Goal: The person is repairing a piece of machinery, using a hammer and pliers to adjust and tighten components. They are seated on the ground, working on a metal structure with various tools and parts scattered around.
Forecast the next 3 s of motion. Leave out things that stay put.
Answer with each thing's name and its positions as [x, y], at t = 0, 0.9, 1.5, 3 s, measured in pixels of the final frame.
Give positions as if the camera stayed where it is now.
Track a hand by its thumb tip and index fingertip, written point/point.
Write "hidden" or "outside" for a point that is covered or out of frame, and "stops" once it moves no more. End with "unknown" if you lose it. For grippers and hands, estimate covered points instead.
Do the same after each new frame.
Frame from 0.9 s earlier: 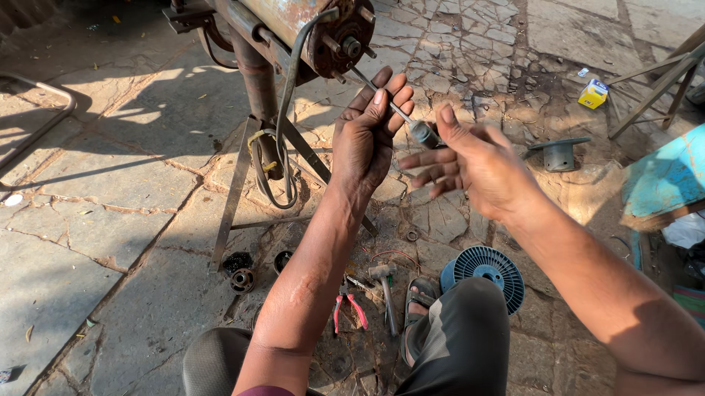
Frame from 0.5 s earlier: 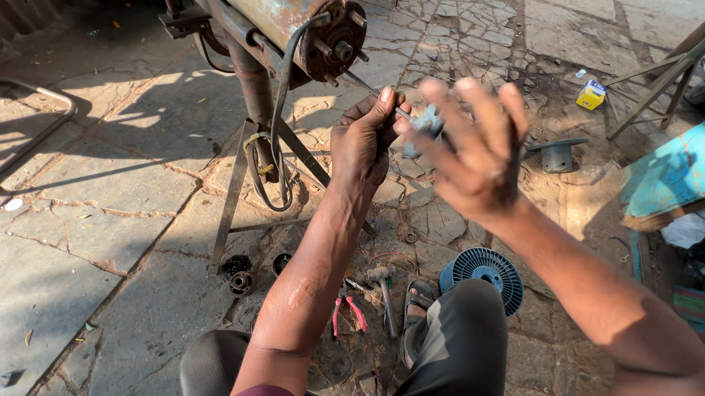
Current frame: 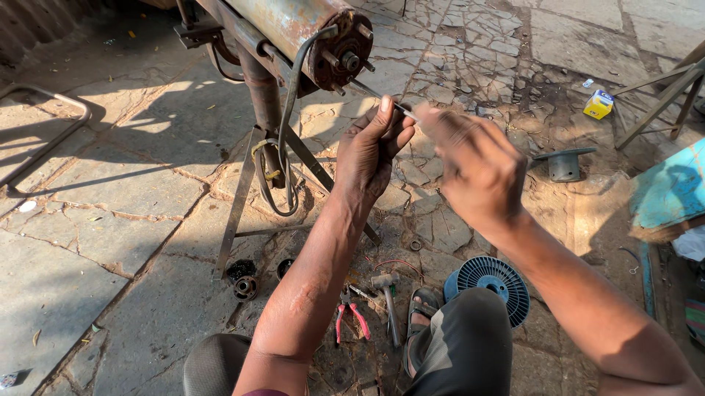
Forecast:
T-handle socket wrench with grey grip: [407, 112] [411, 125] [408, 129] [242, 256]
left hand: [384, 101]/[398, 103] [384, 109]/[392, 97] [383, 103]/[395, 94] [243, 245]/[250, 239]
right hand: [430, 146]/[423, 115] [466, 148]/[478, 116] [462, 156]/[446, 143] [295, 279]/[294, 285]

